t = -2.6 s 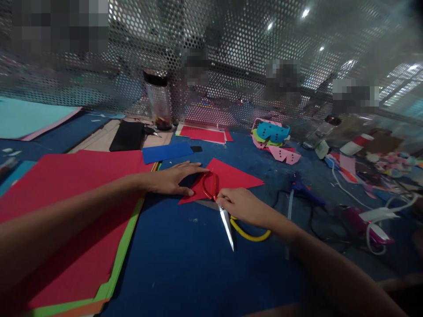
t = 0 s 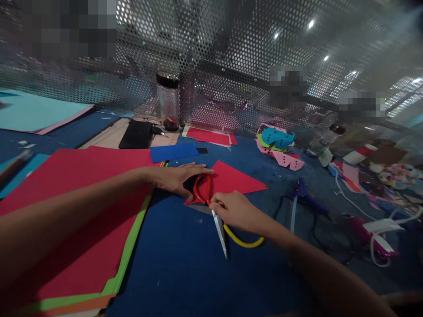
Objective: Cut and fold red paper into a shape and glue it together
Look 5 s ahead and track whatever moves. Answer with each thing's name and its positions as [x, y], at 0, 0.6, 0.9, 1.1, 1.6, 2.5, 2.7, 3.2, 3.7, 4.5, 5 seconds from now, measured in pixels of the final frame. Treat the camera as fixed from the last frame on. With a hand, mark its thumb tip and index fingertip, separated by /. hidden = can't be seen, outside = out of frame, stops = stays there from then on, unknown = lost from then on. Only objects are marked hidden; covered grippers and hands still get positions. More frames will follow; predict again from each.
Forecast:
scissors with red and yellow handles: [215, 210] [214, 209] [214, 210] [213, 211] [221, 209] [229, 191] [222, 179] [236, 169] [248, 179] [256, 161] [254, 158]
left hand: [194, 201]/[213, 170] [194, 200]/[213, 170] [195, 201]/[213, 171] [195, 200]/[213, 171] [191, 197]/[212, 170] [210, 165]/[206, 172] [208, 161]/[203, 167] [216, 173]/[206, 180] [224, 181]/[217, 193] [212, 199]/[216, 178] [210, 196]/[216, 185]
right hand: [213, 203]/[214, 211] [212, 202]/[212, 210] [212, 203]/[211, 210] [212, 204]/[211, 211] [218, 203]/[219, 211] [224, 188]/[216, 192] [227, 187]/[216, 180] [225, 192]/[222, 188] [219, 179]/[214, 181] [247, 166]/[256, 160] [247, 179]/[245, 171]

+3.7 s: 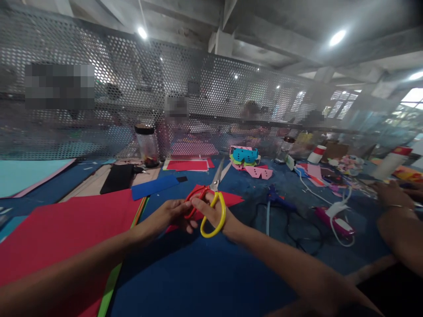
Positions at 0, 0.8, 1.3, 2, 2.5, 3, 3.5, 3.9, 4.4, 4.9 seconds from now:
scissors with red and yellow handles: [211, 195] [231, 179] [225, 177] stops
red paper triangle: [208, 201] [208, 201] [210, 202] [210, 195] [209, 189] [214, 193] [210, 193] [212, 192] [222, 176] [225, 183]
left hand: [197, 203]/[195, 215] [195, 223]/[197, 203] [192, 221]/[197, 209] [187, 210]/[189, 202] [185, 204]/[187, 195] [187, 208]/[192, 199] [188, 205]/[193, 194] [186, 203]/[190, 195] [193, 218]/[194, 194] [192, 221]/[197, 205]
right hand: [189, 201]/[189, 205] [225, 185]/[233, 178] [224, 196]/[222, 190] [239, 196]/[232, 193] [230, 203]/[227, 202] [237, 185]/[229, 183] [234, 191]/[231, 186] [235, 189]/[233, 186] [243, 181]/[242, 179] [243, 182]/[242, 180]

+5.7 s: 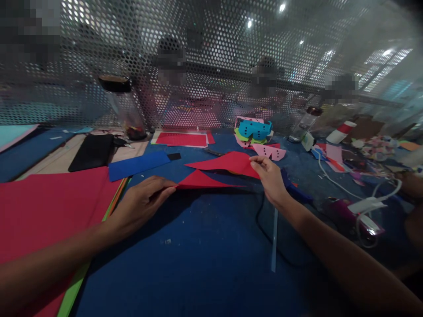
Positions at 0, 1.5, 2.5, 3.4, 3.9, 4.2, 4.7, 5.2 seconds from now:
red paper triangle: [229, 164] [229, 168] [223, 171] [223, 170] [222, 169] [225, 177] [224, 185] [224, 185]
red paper triangle: [200, 181] [202, 293] [196, 275] [206, 273] [205, 279] [199, 287] [188, 262] [196, 264]
left hand: [175, 189]/[177, 188] [158, 230]/[165, 222] [154, 222]/[160, 210] [152, 221]/[159, 211] [153, 222]/[160, 214] [150, 221]/[157, 215] [159, 224]/[156, 211] [156, 228]/[167, 221]
right hand: [252, 162]/[250, 160] [250, 162]/[245, 157] [243, 166]/[239, 166] [243, 167]/[238, 167] [242, 168]/[237, 167] [238, 171]/[235, 169] [219, 208]/[214, 206] [230, 203]/[222, 204]

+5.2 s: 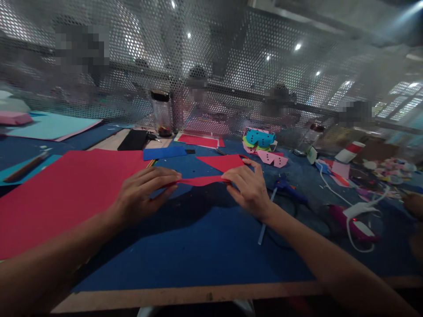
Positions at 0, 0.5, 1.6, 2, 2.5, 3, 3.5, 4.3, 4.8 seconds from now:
red paper triangle: [200, 181] [203, 182] [199, 183] [200, 182] [200, 183] [204, 183] [204, 205] stops
left hand: [173, 187]/[182, 181] [173, 186]/[179, 184] [175, 189]/[179, 188] [174, 189]/[179, 187] [175, 190]/[180, 188] [174, 189]/[181, 186] [177, 219]/[181, 219] [179, 222]/[175, 225] [181, 223]/[176, 224]
right hand: [229, 181]/[222, 180] [228, 184]/[221, 182] [224, 187]/[217, 186] [224, 187]/[217, 186] [221, 188]/[216, 187] [227, 184]/[221, 186] [223, 223]/[224, 219] [225, 222]/[228, 222] [225, 220]/[228, 221]

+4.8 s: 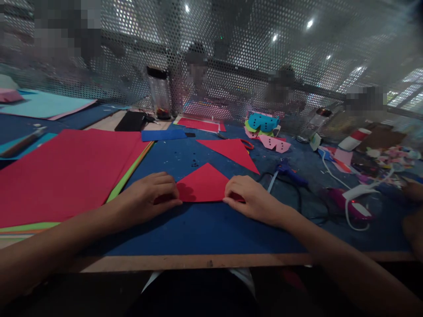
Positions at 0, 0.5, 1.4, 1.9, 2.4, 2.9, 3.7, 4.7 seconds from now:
right hand: [225, 199]/[228, 200] [221, 202]/[224, 202] stops

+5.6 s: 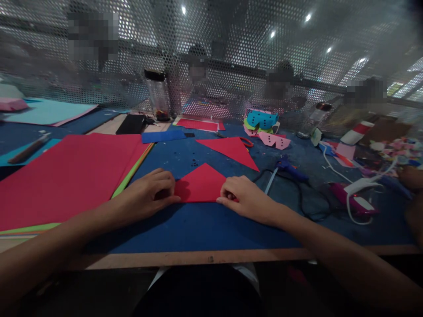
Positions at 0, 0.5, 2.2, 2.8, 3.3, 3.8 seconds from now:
left hand: [181, 197]/[167, 200] [176, 197]/[164, 200] [167, 195]/[156, 198] [168, 197]/[166, 194] [189, 202]/[184, 201] [194, 197]/[182, 199]

